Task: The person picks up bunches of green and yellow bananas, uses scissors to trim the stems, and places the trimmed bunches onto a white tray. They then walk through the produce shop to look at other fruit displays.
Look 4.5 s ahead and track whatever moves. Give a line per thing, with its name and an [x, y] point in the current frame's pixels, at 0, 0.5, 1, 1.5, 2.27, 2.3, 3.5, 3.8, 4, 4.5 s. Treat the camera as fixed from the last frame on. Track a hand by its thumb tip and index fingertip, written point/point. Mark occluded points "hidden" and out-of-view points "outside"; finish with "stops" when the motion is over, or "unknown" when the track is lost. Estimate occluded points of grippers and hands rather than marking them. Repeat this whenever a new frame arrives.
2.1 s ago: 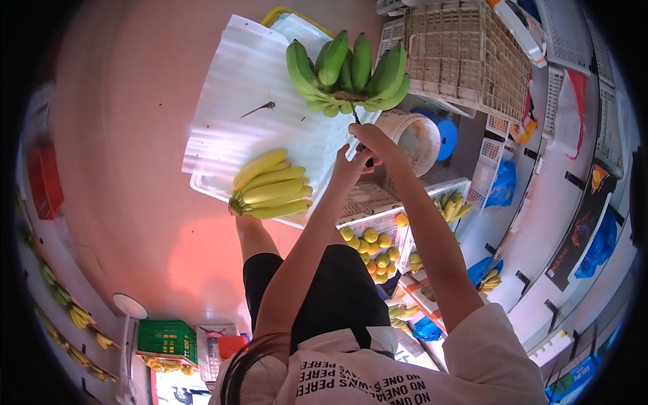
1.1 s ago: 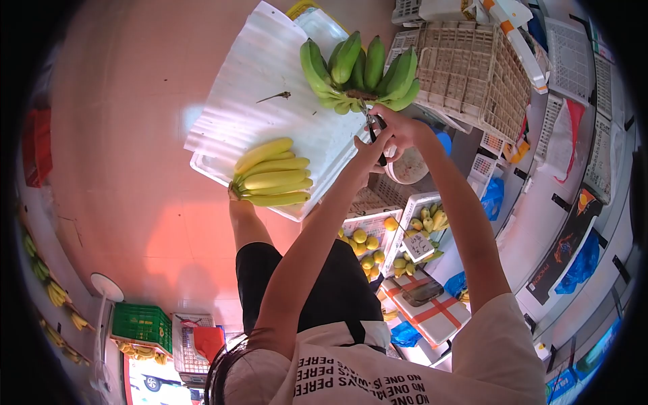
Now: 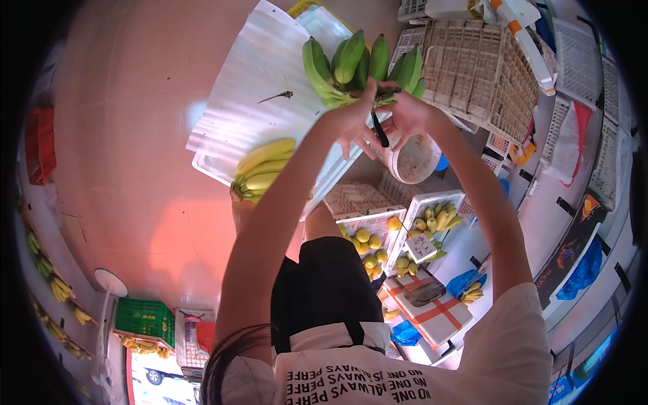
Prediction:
black-handled pruning shears: [378, 124] [374, 104] [373, 99] [373, 103] [363, 139] [361, 142] [358, 148] [355, 146] [359, 143] [353, 144]
left hand: [375, 80]/[370, 111] [374, 133]/[374, 66] [369, 122]/[378, 72] [368, 123]/[379, 80] [361, 156]/[368, 127] [359, 159]/[366, 131] [322, 152]/[319, 127] [322, 162]/[320, 147] [317, 167]/[317, 154] [313, 176]/[313, 166]
right hand: [382, 84]/[375, 115] [387, 68]/[358, 100] [381, 71]/[357, 109] [385, 77]/[353, 113] [364, 110]/[343, 135] [360, 115]/[343, 138] [348, 157]/[347, 154] [346, 150]/[348, 150] [351, 145]/[350, 146] [349, 139]/[345, 142]

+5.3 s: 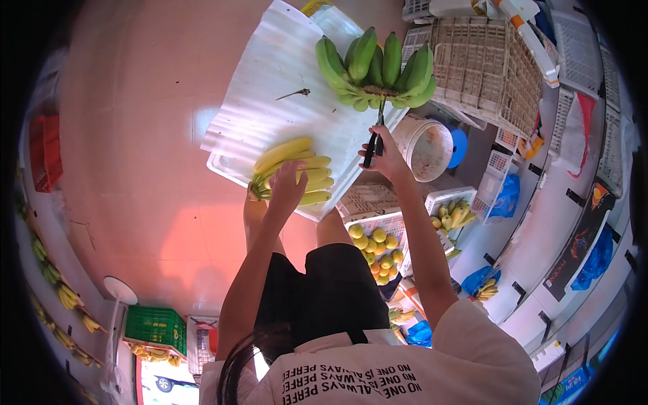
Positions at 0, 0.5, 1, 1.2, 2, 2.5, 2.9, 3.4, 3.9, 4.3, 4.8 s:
black-handled pruning shears: [377, 136] [377, 132] [373, 126] [370, 125] [383, 162] [372, 165] [362, 185] [355, 168] [343, 175] stops
left hand: [305, 175]/[304, 165] [303, 180]/[303, 170] [310, 167]/[312, 162] [324, 152]/[329, 147] [302, 120]/[298, 112] [280, 125]/[275, 125] [267, 130]/[266, 129] [270, 145]/[271, 143] [310, 133]/[311, 131] [420, 62]/[403, 58] [377, 53]/[369, 69]
right hand: [378, 128]/[371, 134] [377, 120]/[373, 131] [369, 102]/[367, 123] [363, 110]/[363, 124] [379, 156]/[374, 157] [370, 163]/[363, 163] [357, 178]/[355, 185] [350, 167]/[353, 170] [401, 130]/[404, 131] [431, 110]/[411, 110] [426, 108]/[406, 107]

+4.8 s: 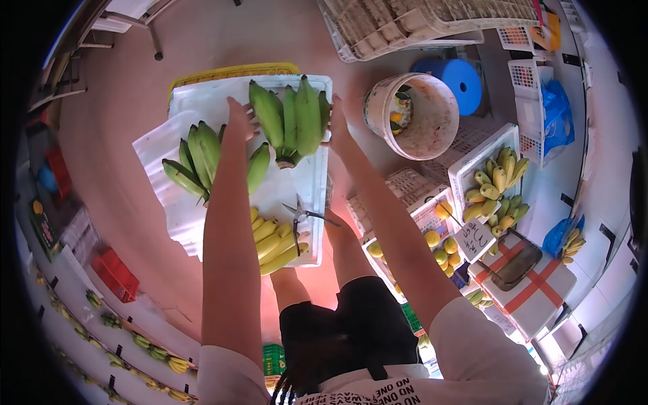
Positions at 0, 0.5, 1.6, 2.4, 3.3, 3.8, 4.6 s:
small green banana bunch: [290, 119] [299, 120] [335, 243] outside [152, 382] [91, 353] [60, 296]
left hand: [230, 94]/[253, 103] [246, 78]/[266, 94] [198, 287]/[232, 197] outside [153, 379]/[149, 368] [96, 354]/[91, 340] [67, 305]/[67, 293]
right hand: [336, 94]/[325, 105] [337, 102]/[317, 116] [386, 194]/[348, 184] [231, 387]/[216, 378] [134, 387]/[142, 391] [81, 351]/[87, 354] [51, 282]/[54, 289]

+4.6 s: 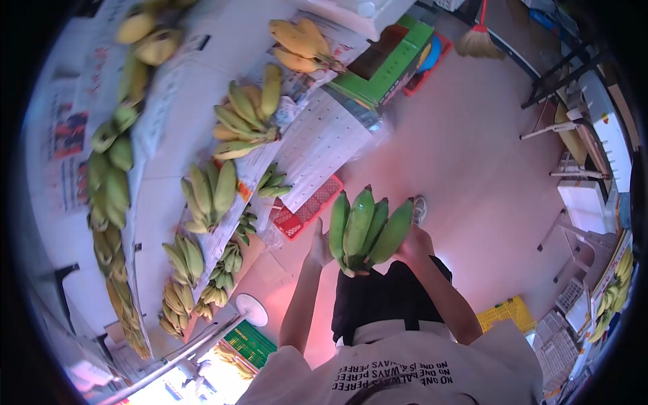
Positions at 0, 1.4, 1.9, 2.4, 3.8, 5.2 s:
small green banana bunch: [367, 231] [311, 131] [301, 123] stops
left hand: [316, 216]/[347, 217] [300, 158]/[312, 149] [289, 154]/[302, 145] [406, 195]/[423, 200] [486, 348]/[484, 351] [520, 372]/[514, 368]
right hand: [406, 213]/[387, 217] [300, 142]/[311, 134] [309, 152]/[316, 140] [451, 281]/[456, 279] [410, 399]/[411, 391] [501, 376]/[497, 367]

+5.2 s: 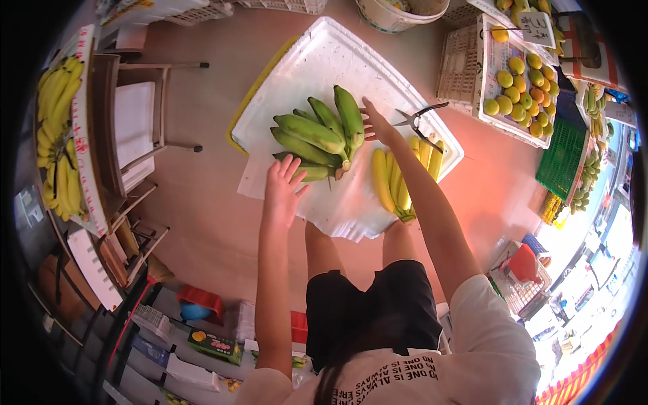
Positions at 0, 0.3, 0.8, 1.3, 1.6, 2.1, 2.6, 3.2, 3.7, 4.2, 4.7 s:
black-handled pruning shears: [418, 122] [418, 122] [417, 121] [419, 128] [444, 156] [521, 246] [537, 245] [448, 57] [243, 292] [342, 340] [251, 326]
left hand: [276, 162]/[292, 156] [298, 133]/[306, 134] [297, 135]/[308, 133] [282, 222]/[277, 208] [301, 322]/[296, 313] [323, 303]/[323, 296] [297, 278]/[291, 272] [358, 289]/[359, 278] [385, 340]/[377, 332] [357, 347]/[364, 328] [263, 341]/[267, 321]
right hand: [366, 99]/[356, 113] [357, 95]/[343, 110] [416, 113]/[423, 107] [430, 115]/[432, 108] [465, 162]/[471, 147] [521, 258]/[530, 252] [537, 253]/[538, 253] [475, 60]/[472, 38] [261, 295]/[259, 281] [350, 336]/[358, 334] [196, 395]/[198, 384]

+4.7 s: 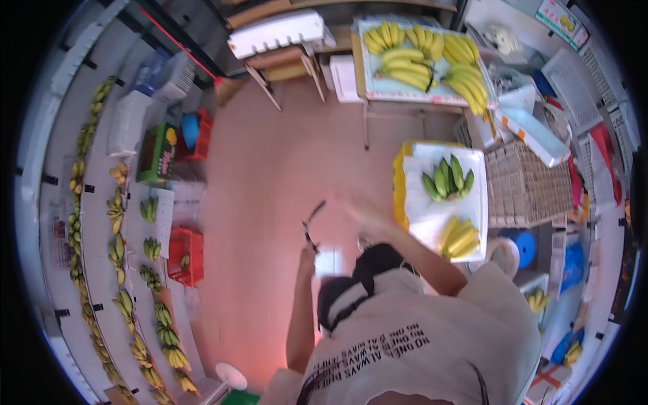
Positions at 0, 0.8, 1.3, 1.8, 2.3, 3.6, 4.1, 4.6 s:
black-handled pruning shears: [309, 227] [288, 165] [283, 164] [274, 218] [303, 311] outside outside outside
slim dark scissors: [430, 79] [430, 79] [430, 79] [426, 61] hidden outside outside outside
left hand: [310, 241]/[316, 240] [283, 173]/[289, 182] [279, 174]/[284, 181] [279, 230]/[287, 232] [311, 309]/[320, 308] outside outside outside
right hand: [335, 199]/[329, 197] [321, 66]/[319, 65] [424, 105]/[427, 115] [434, 73]/[435, 81] [309, 75]/[314, 76] outside outside outside

